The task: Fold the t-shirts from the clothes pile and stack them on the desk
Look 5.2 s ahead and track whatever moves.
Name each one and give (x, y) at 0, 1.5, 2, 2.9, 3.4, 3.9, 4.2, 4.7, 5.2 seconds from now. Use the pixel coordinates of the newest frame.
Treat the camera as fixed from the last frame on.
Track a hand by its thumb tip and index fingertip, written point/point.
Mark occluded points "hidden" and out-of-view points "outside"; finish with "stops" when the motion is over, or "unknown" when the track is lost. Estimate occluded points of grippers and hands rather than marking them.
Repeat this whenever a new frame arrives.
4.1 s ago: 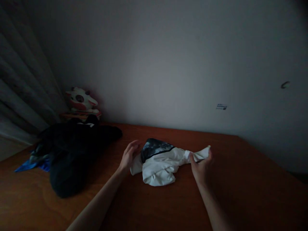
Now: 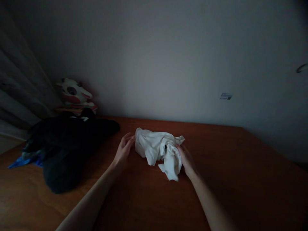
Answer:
white t-shirt with dark print: (160, 149) (166, 158) (162, 158) (164, 162) (161, 166) (160, 163) (160, 162) (167, 167) (169, 166)
left hand: (133, 137)/(131, 133) (137, 139)/(136, 143) (122, 133)/(118, 134) (128, 137)/(127, 135) (114, 131)/(117, 133) (110, 131)/(112, 140) (113, 133)/(113, 142) (134, 144)/(136, 145) (152, 159)/(148, 139)

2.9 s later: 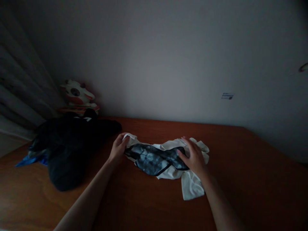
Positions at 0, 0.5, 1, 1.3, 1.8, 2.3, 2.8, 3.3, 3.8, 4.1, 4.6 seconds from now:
white t-shirt with dark print: (165, 161) (162, 165) (161, 162) (161, 162) (168, 166) (170, 165) (172, 166) (167, 169) (173, 166) (174, 166) (165, 151)
left hand: (130, 137)/(128, 135) (116, 131)/(118, 133) (112, 131)/(114, 140) (115, 132)/(115, 141) (136, 143)/(137, 145) (153, 159)/(149, 139) (152, 156)/(152, 154) (152, 161)/(155, 152) (134, 135)/(134, 137) (153, 166)/(153, 153) (128, 134)/(124, 132)
right hand: (181, 150)/(181, 140) (173, 156)/(173, 155) (194, 142)/(191, 143) (202, 138)/(196, 146) (186, 146)/(188, 142) (174, 150)/(171, 149) (168, 165)/(172, 152) (175, 146)/(174, 142) (187, 142)/(191, 141) (188, 142)/(188, 145) (199, 139)/(197, 139)

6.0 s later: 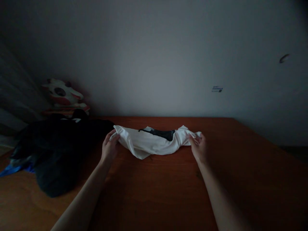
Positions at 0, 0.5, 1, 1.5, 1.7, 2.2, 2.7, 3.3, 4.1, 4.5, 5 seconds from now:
white t-shirt with dark print: (156, 141) (155, 166) (147, 173) (159, 173) (157, 171) (150, 169) (148, 164) (149, 164) (148, 163) (147, 163) (150, 164)
left hand: (121, 135)/(118, 131) (138, 152)/(143, 160) (136, 147)/(137, 143) (148, 155)/(147, 147) (137, 146)/(136, 147) (140, 144)/(136, 158) (136, 143)/(136, 142) (135, 142)/(134, 143) (130, 141)/(125, 139) (122, 134)/(123, 138) (134, 153)/(132, 154)
right hand: (187, 136)/(194, 132) (168, 154)/(161, 152) (175, 141)/(174, 139) (163, 156)/(165, 151) (172, 143)/(173, 141) (169, 144)/(175, 142) (178, 139)/(180, 136) (177, 142)/(179, 139) (176, 146)/(175, 139) (178, 140)/(180, 138) (186, 140)/(186, 140)

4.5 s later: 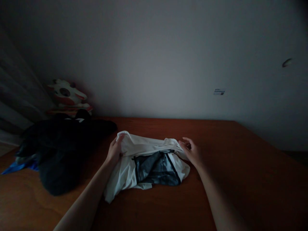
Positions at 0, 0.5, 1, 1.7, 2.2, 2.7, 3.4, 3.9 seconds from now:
white t-shirt with dark print: (148, 164) (151, 165) (163, 176) (150, 155) (153, 149) (153, 147) (155, 146) (158, 160)
left hand: (124, 134)/(125, 139) (135, 154)/(134, 155) (109, 172)/(105, 170) (138, 161)/(137, 153) (138, 150)/(137, 148) (140, 165)/(140, 158) (133, 141)/(132, 145) (116, 137)/(117, 141)
right hand: (179, 142)/(181, 140) (188, 142)/(188, 143) (215, 190)/(216, 192) (184, 161)/(182, 155) (184, 156)/(183, 157) (185, 157)/(185, 161) (181, 162)/(182, 160) (195, 150)/(189, 149)

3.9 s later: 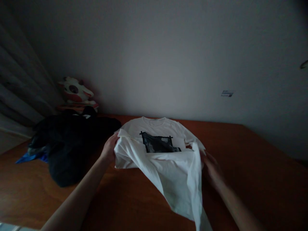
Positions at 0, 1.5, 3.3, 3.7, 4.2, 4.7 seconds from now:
left hand: (120, 134)/(121, 138) (126, 148)/(131, 139) (118, 145)/(119, 143) (131, 147)/(136, 143) (130, 147)/(133, 140) (103, 140)/(105, 133)
right hand: (199, 152)/(193, 151) (201, 149)/(204, 151) (209, 161)/(208, 157) stops

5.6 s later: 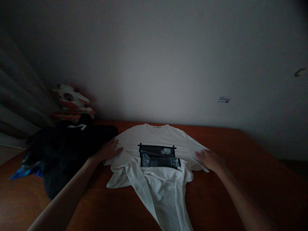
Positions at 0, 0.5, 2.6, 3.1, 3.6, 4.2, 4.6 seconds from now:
white t-shirt with dark print: (156, 166) (157, 164) (157, 191) (158, 193) (158, 198) (157, 188) (157, 189)
left hand: (120, 148)/(118, 142) (140, 140)/(133, 133) outside outside (89, 210)/(94, 205) (108, 217)/(110, 203) (121, 179)/(123, 167)
right hand: (196, 152)/(201, 153) (180, 142)/(185, 137) unknown

